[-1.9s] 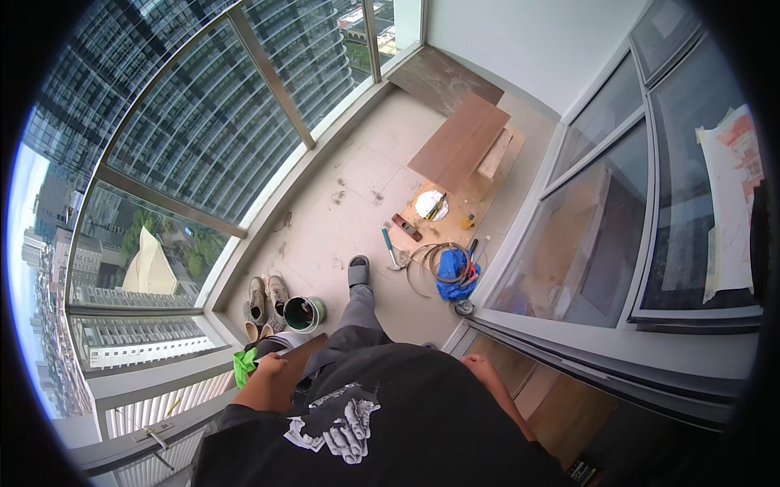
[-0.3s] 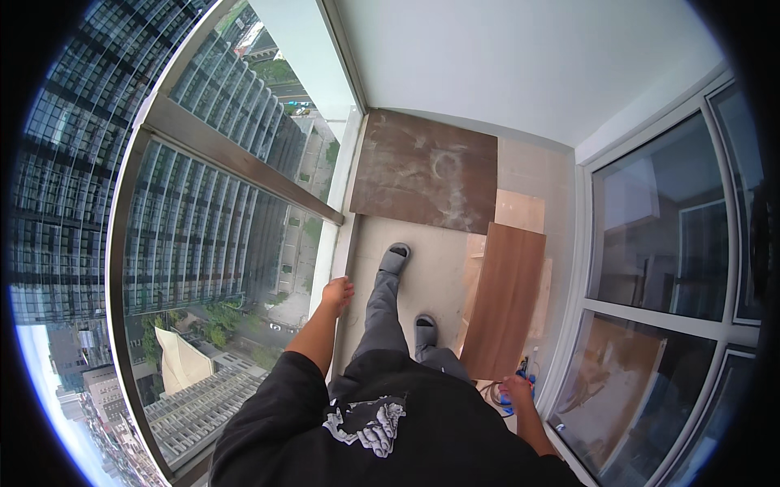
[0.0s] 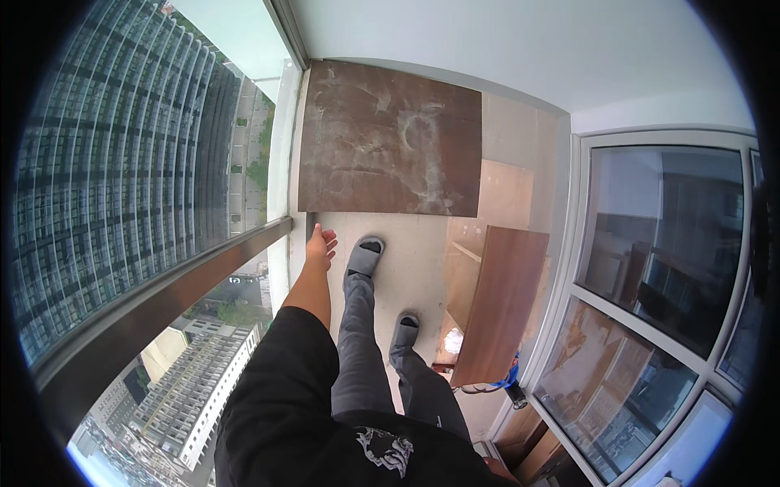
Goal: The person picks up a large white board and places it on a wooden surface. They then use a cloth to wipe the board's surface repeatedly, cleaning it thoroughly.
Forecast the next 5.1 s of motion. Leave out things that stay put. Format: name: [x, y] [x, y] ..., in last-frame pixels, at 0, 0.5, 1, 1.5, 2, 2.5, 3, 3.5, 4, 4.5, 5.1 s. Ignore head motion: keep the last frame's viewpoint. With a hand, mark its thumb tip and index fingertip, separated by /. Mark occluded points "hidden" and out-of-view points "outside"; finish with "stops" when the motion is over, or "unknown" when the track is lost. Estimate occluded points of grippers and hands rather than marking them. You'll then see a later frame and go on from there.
large white laminate sheet with brown back: [390, 140] [390, 140] [383, 156] [385, 155] [384, 155] [386, 156] [389, 155] [388, 148] [409, 125] [678, 227] [581, 417]
left hand: [321, 227]/[335, 234] [318, 207]/[317, 218] [320, 207]/[316, 219] [317, 208]/[317, 221] [314, 209]/[319, 221] [309, 206]/[315, 221] [310, 206]/[314, 216] [323, 192]/[324, 191] [419, 424]/[427, 326] unknown
right hand: [491, 455]/[482, 457] [479, 476]/[477, 479] [484, 461]/[480, 462] [484, 454]/[481, 456] [486, 448]/[483, 452] [485, 443]/[482, 448] [478, 440]/[474, 446] [463, 434]/[459, 436] [466, 416]/[463, 417] [579, 409]/[567, 374] [542, 420]/[539, 390]

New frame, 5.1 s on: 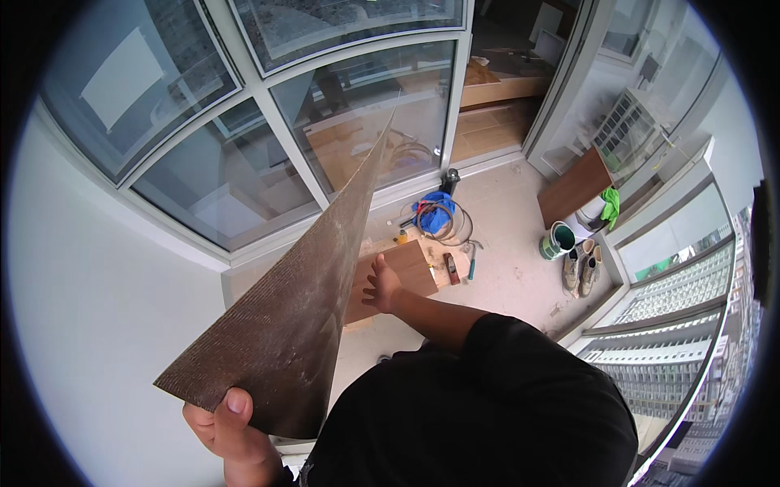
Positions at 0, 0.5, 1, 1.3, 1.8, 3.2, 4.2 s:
large white laminate sheet with brown back: [299, 317] [457, 271] [607, 217] [620, 162] [574, 79] outside outside
left hand: [235, 395]/[227, 357] [477, 309]/[478, 279] [619, 216]/[618, 202] [624, 182]/[626, 160] [585, 104]/[586, 85] [460, 15]/[468, 13] outside
right hand: [380, 253]/[365, 266] [483, 251]/[459, 258] [627, 187]/[598, 204] [631, 112]/[608, 129] [578, 51]/[576, 52] outside [519, 13]/[519, 14]

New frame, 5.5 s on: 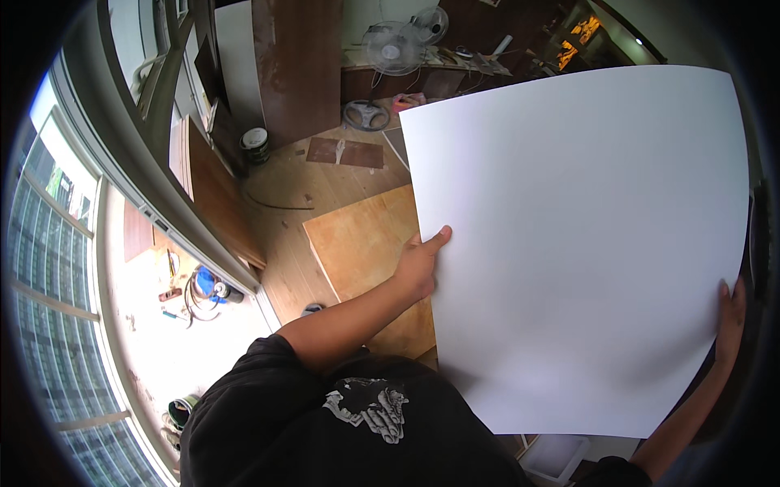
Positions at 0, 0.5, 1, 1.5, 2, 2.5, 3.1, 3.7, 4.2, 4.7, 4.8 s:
large white laminate sheet with brown back: [579, 250] [529, 249] [545, 207] [537, 226] [448, 229] [401, 225] [391, 243] stops
left hand: [452, 229]/[453, 226] [389, 216]/[401, 227] [381, 159]/[383, 182] [381, 202]/[384, 209] [338, 232]/[336, 235] [324, 234]/[321, 238] stops
right hand: [724, 286]/[728, 269] [678, 252]/[680, 245] [738, 288]/[747, 283] [719, 254]/[730, 241] [564, 173]/[569, 151] [494, 169]/[498, 150] [476, 186]/[479, 167] stops

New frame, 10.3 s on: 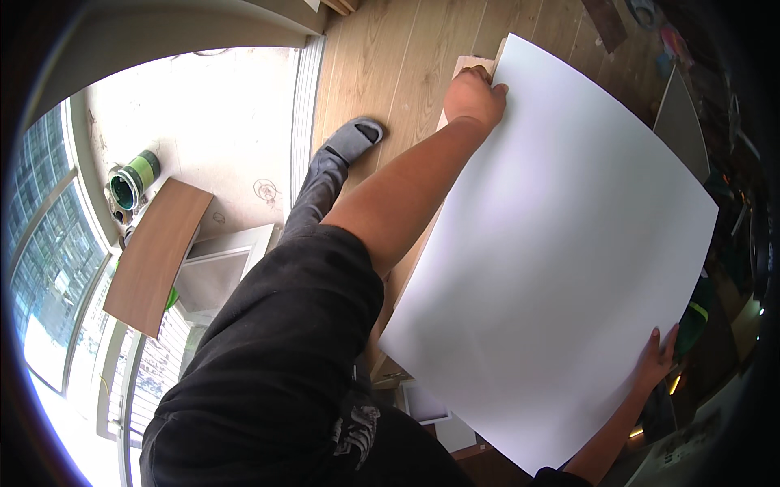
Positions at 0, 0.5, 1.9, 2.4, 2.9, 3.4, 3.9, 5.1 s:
large white laminate sheet with brown back: [553, 256] [538, 293] [560, 254] [556, 253] [554, 253] [553, 253] stops
left hand: [503, 89]/[487, 90] [506, 79]/[486, 67] [501, 91]/[490, 85] [500, 92]/[488, 87] [501, 91]/[484, 89] [502, 91]/[485, 88] [471, 116]/[464, 113] [456, 182]/[451, 183]

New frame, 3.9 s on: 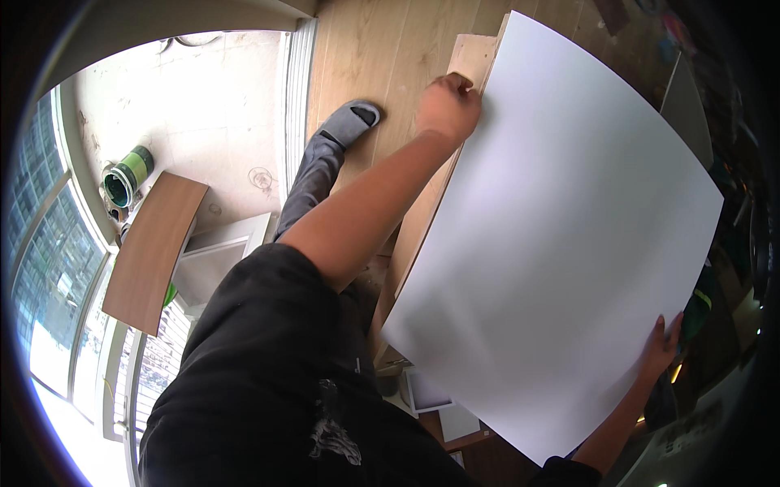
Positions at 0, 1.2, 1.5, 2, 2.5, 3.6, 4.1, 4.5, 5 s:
large white laminate sheet with brown back: [556, 240] [554, 242] [554, 241] [554, 243] [555, 248] [545, 259] [545, 252] stops
left hand: [473, 96]/[466, 93] [458, 165]/[453, 167] [457, 164]/[453, 166] [454, 163]/[450, 166] [430, 223]/[427, 218] [423, 256]/[421, 246] [421, 270]/[417, 264] stops

